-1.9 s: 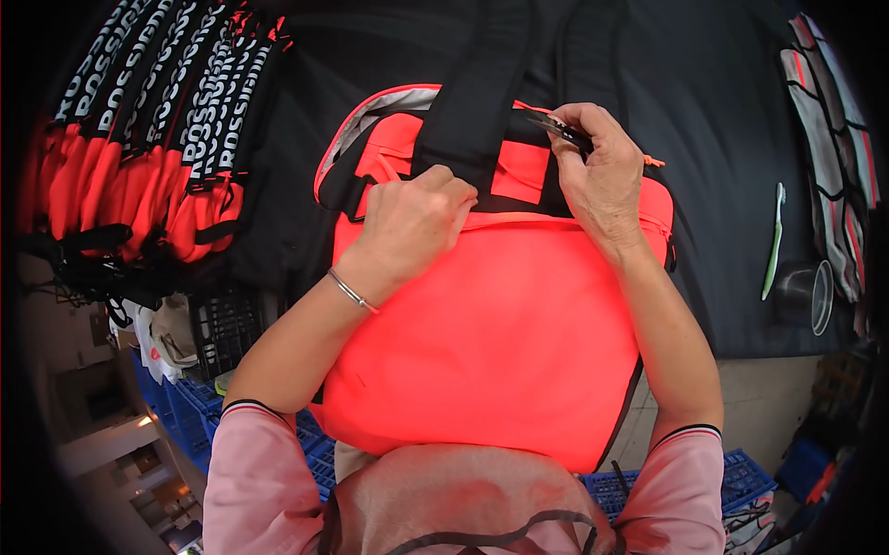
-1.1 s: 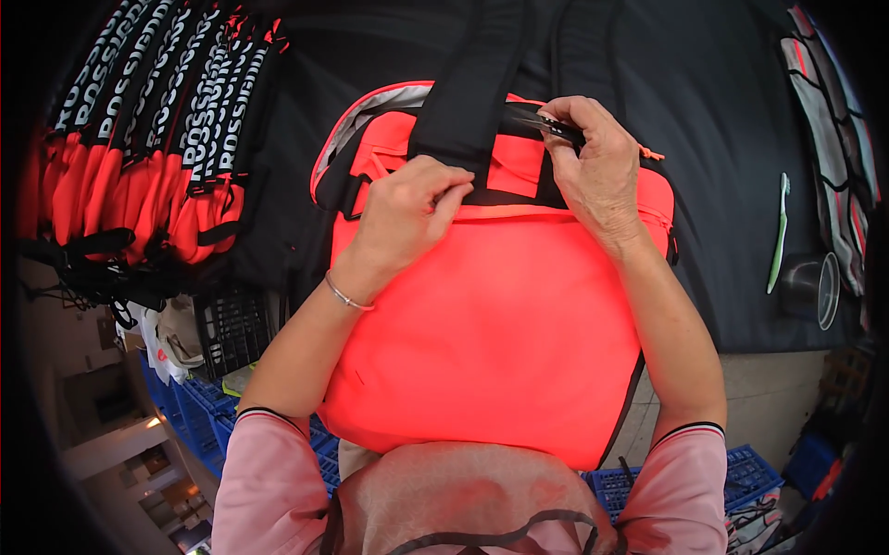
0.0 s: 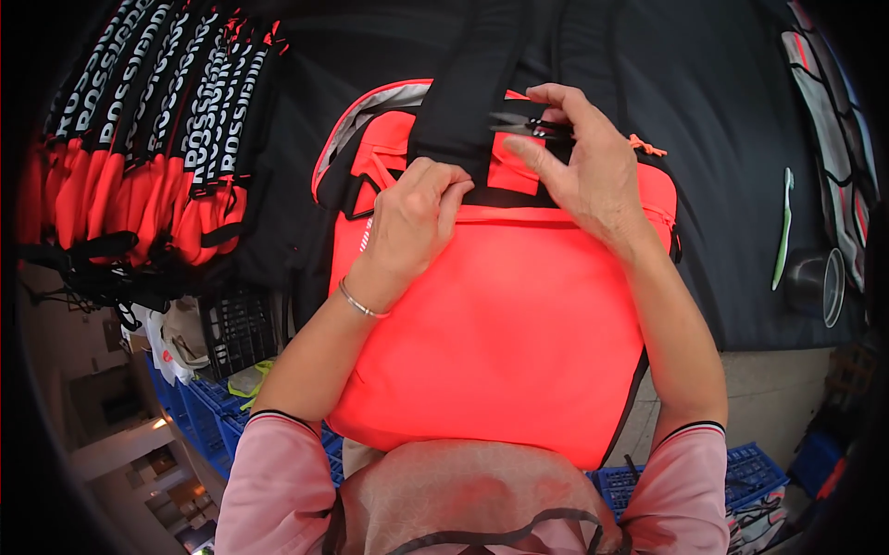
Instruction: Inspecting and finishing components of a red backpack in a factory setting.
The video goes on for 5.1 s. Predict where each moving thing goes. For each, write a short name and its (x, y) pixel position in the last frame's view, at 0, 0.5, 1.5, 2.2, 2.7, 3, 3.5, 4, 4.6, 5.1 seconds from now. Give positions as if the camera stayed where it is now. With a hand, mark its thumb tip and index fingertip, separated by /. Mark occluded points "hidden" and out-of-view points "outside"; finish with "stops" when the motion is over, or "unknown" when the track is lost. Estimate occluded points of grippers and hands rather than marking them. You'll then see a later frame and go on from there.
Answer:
red backpack with black straps: (497, 282) (494, 283) (483, 285) (479, 300) (483, 312) (489, 290) (500, 288) (497, 288) (508, 262) (496, 262)
black thread snips with orange cord: (535, 128) (495, 175) (489, 224) (472, 283) (457, 339) (575, 221) (680, 177) (678, 180) (692, 93) (608, 129)
left hand: (462, 186)/(462, 176) (453, 184)/(447, 183) (383, 149)/(345, 121) (378, 208)/(389, 159) (376, 231)/(387, 198) (368, 177)/(348, 118) (590, 348)/(609, 283) (586, 340)/(608, 283) (528, 238)/(531, 196) outside
right hand: (525, 134)/(542, 113) (491, 187)/(514, 166) (497, 225)/(471, 203) (498, 277)/(434, 248) (479, 316)/(433, 290) (593, 209)/(579, 180) (641, 176)/(655, 179) (644, 172)/(652, 179) (649, 91)/(669, 86) (559, 124)/(574, 112)

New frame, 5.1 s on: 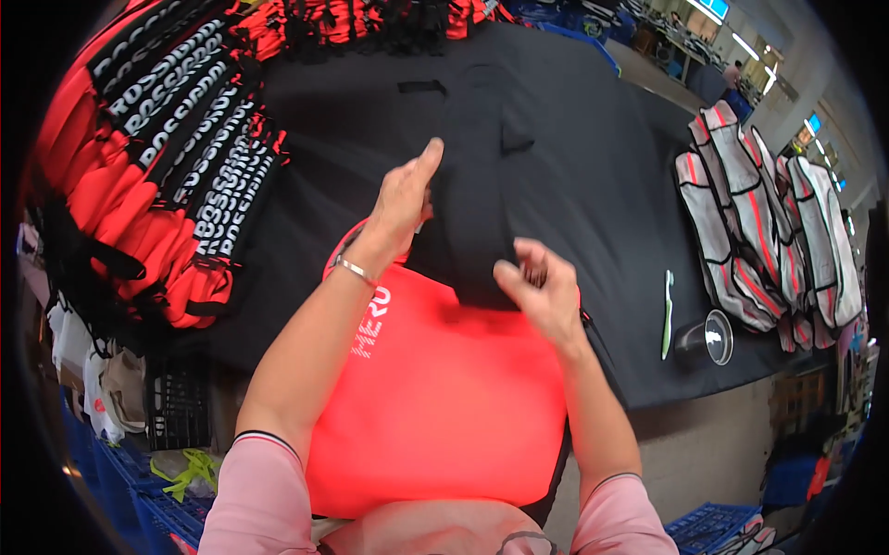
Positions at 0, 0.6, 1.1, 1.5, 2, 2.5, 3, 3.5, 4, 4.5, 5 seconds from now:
red backpack with black straps: (444, 368) (458, 400) (447, 385) (442, 383) (442, 387) (443, 391) (442, 400) (443, 381) (449, 375) stops
black thread snips with orange cord: (529, 271) (539, 374) (541, 400) (512, 436) (513, 442) (507, 452) (609, 469) (523, 534) (509, 484) (519, 462) (518, 441)
left hand: (434, 146)/(446, 164) (479, 410)/(491, 365) (470, 433)/(471, 411) (471, 443)/(479, 427) unknown
right hand: (499, 268)/(508, 260) (504, 361)/(514, 372) (545, 408)/(524, 397) (505, 445)/(519, 436) (507, 445)/(520, 440) (502, 457)/(515, 451) (576, 462)/(583, 452) (494, 516)/(496, 502) (490, 500)/(508, 472) (493, 466)/(518, 446) (490, 441)/(510, 415)

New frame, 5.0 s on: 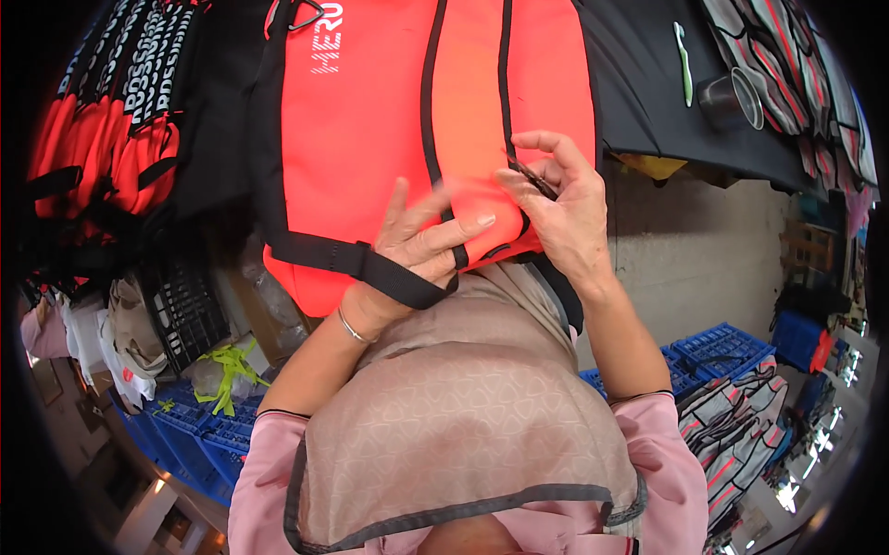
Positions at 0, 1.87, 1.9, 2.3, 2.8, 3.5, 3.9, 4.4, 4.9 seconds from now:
black thread snips with orange cord: (532, 178) (532, 238) (533, 237) (556, 224) (536, 240) (536, 239) (539, 237) (529, 231) (536, 219)
left hand: (452, 243)/(465, 246) (464, 241)/(477, 240) (464, 241)/(476, 240) (464, 242)/(471, 244) (469, 243)/(484, 239) (469, 241)/(482, 238) (468, 240)/(482, 237) (462, 236)/(478, 229) (471, 240)/(482, 219)
right hand: (496, 181)/(514, 147) (523, 252)/(539, 228) (522, 252)/(538, 229) (533, 238)/(551, 219) (525, 255)/(550, 236) (525, 253)/(548, 234) (525, 253)/(547, 236) (514, 242)/(532, 229) (523, 229)/(546, 215)

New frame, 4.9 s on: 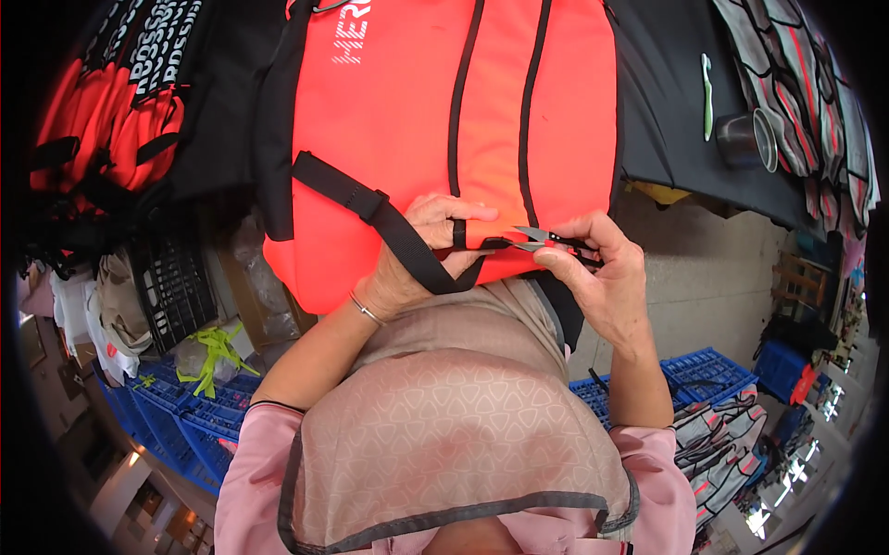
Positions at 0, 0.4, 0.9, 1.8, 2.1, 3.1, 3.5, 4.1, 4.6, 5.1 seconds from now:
red backpack with black straps: (447, 128) (451, 130) (449, 132) (449, 141) (445, 142) (455, 127) (455, 127) (455, 129) (444, 145) (446, 142)
black thread snips with orange cord: (550, 241) (542, 243) (542, 247) (595, 271) (592, 269) (591, 228) (595, 226) (590, 233) (602, 266) (597, 273)
left hand: (480, 252)/(495, 234) (479, 253)/(493, 236) (478, 251)/(494, 238) (517, 251)/(525, 249) (517, 254)/(515, 254) (550, 245)/(553, 217) (546, 244)/(553, 220) (539, 249)/(552, 226) (512, 248)/(524, 248) (525, 251)/(544, 250)
right hand: (536, 251)/(560, 238) (528, 254)/(550, 240) (533, 255)/(552, 246) (585, 271)/(608, 279) (583, 268)/(607, 283) (581, 232)/(606, 230) (580, 228)/(605, 230) (579, 238)/(604, 232) (589, 268)/(609, 269) (587, 271)/(606, 281)

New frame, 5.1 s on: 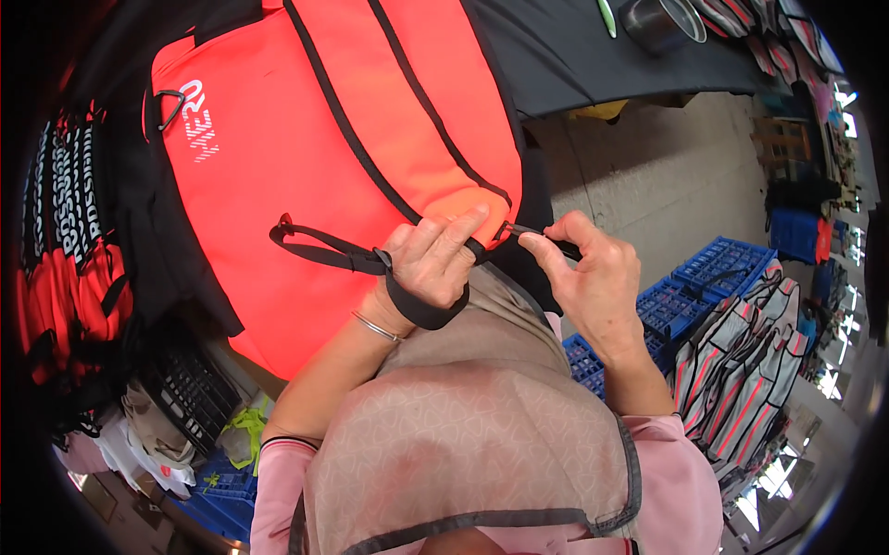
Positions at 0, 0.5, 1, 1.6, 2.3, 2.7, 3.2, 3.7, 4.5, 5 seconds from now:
red backpack with black straps: (340, 169) (341, 162) (340, 159) (341, 160) (344, 160) (326, 151) (294, 146) (341, 151) (331, 141) (277, 151)
black thread snips with orange cord: (539, 237) (561, 207) (528, 199) (526, 195) (567, 128) (542, 143) outside outside outside (285, 27)
left hand: (454, 245)/(472, 236) (472, 230)/(474, 228) (492, 227)/(493, 196) (490, 229)/(492, 196) (447, 322)/(455, 290) (206, 300)/(173, 278) (207, 179)/(172, 137) (284, 98)/(269, 80) (282, 90)/(274, 97) unknown
right hand: (525, 241)/(554, 241) (548, 212)/(560, 214) (515, 209)/(538, 199) (516, 200)/(539, 193) (538, 122)/(548, 121) (517, 144)/(532, 144) outside outside outside (246, 48)/(244, 27)

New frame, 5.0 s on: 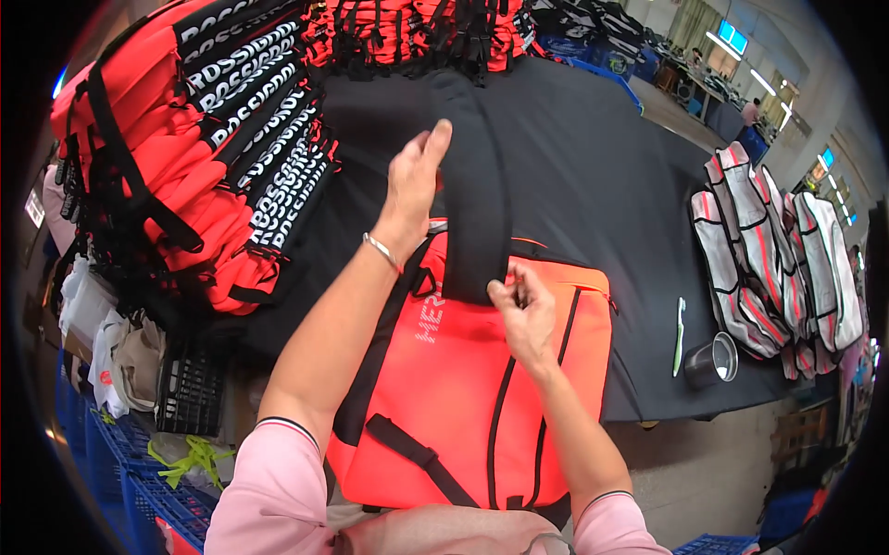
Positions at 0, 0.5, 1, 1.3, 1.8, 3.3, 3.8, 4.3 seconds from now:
red backpack with black straps: (479, 364) (490, 375) (486, 379) (490, 375) (489, 377) (482, 391) stops
black thread snips with orange cord: (521, 291) (567, 314) (537, 373) (530, 410) (523, 413) (496, 492) (491, 493) (504, 497)
left hand: (444, 129)/(443, 141) (525, 384)/(524, 347) (486, 412)/(488, 392) (488, 414)/(496, 399) (489, 416)/(501, 402) (428, 454)/(435, 463) (435, 449)/(438, 446) (437, 451)/(445, 453)
right hand: (495, 283)/(499, 266) (532, 312)/(537, 317) (541, 381)/(533, 372) (530, 415)/(534, 408) (523, 416)/(530, 413) (512, 486)/(494, 473) (493, 493)/(486, 482) (479, 496)/(485, 481)

